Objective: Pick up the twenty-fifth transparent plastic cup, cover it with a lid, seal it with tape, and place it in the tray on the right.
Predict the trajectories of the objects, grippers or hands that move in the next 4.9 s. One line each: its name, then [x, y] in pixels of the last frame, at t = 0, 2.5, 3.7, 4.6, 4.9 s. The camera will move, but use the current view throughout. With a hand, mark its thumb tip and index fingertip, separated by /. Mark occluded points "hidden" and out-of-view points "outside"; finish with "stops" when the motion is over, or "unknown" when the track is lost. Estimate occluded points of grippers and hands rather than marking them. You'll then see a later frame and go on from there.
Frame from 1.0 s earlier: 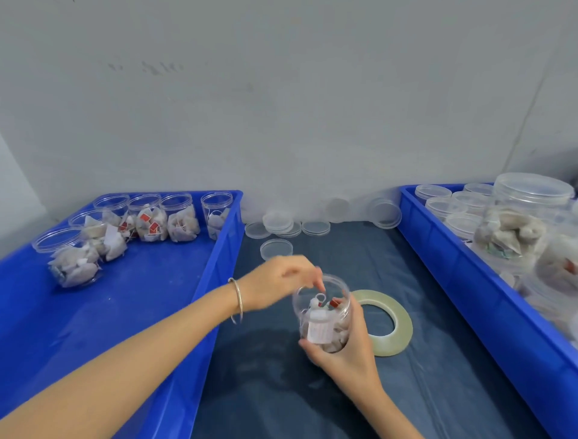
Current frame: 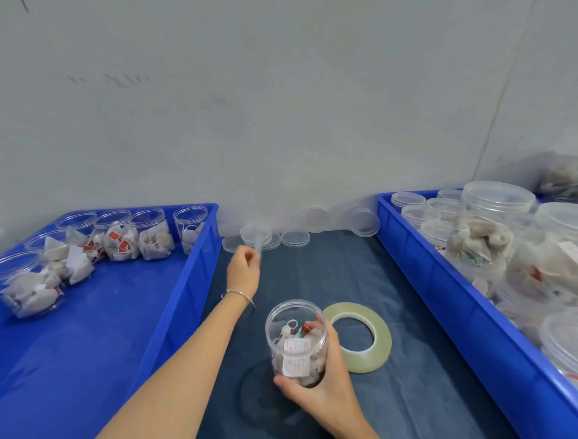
clear plastic cup filled with tea bags: [297, 347] [305, 356] [304, 365] stops
round clear plastic lid: [257, 245] [304, 331] stops
yellowish roll of clear tape: [354, 336] [354, 336] [389, 347] [405, 353] [408, 341]
left hand: [253, 251]/[257, 254] [332, 375]/[300, 323] [359, 328]/[360, 311] [345, 365]/[330, 374] [289, 377]/[283, 390]
right hand: [278, 382]/[309, 311] [337, 313]/[327, 294] [363, 376]/[390, 382] [394, 381]/[380, 305] [366, 363]/[351, 316]

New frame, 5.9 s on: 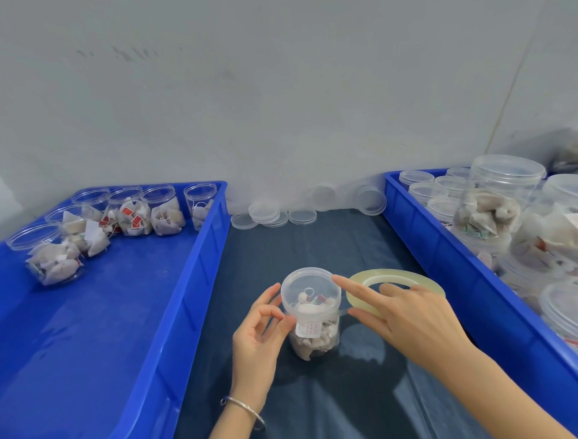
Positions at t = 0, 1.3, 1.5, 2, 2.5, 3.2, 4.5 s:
clear plastic cup filled with tea bags: [312, 318] [318, 312] [315, 310] [308, 307] [315, 309] [317, 318] [303, 315]
round clear plastic lid: [311, 291] [317, 287] [312, 287] [307, 285] [313, 278] [315, 292] [303, 287]
yellowish roll of clear tape: [395, 292] [416, 254] [383, 248] [338, 244] [350, 240] [354, 247] [362, 273]
left hand: [293, 321]/[286, 328] [332, 325]/[306, 292] [324, 330]/[299, 295] [308, 329]/[303, 277] [343, 293]/[299, 251] [316, 325]/[330, 271] [302, 323]/[325, 274]
right hand: [353, 304]/[342, 275] [404, 277]/[423, 274] [366, 266]/[390, 262] [329, 259]/[352, 258] [342, 260]/[359, 257] [354, 266]/[366, 260] [364, 277]/[375, 280]

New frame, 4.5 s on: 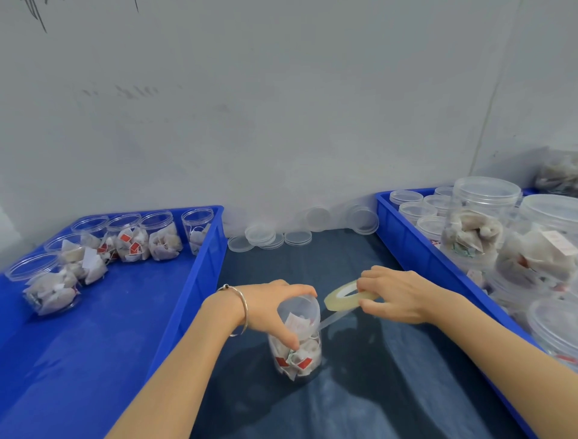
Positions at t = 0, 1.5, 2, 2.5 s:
clear plastic cup filled with tea bags: [295, 339] [312, 342] [309, 318] [281, 302]
round clear plastic lid: [296, 310] hidden [310, 285] [279, 284]
yellowish roll of clear tape: [356, 294] [355, 285] [373, 291] [349, 311]
left hand: [297, 347]/[319, 296] [334, 308]/[325, 301] [313, 274]/[309, 271] [295, 301]/[293, 267]
right hand: [357, 298]/[368, 301] [339, 300]/[356, 305] [334, 307]/[352, 318] [328, 323]/[339, 312]

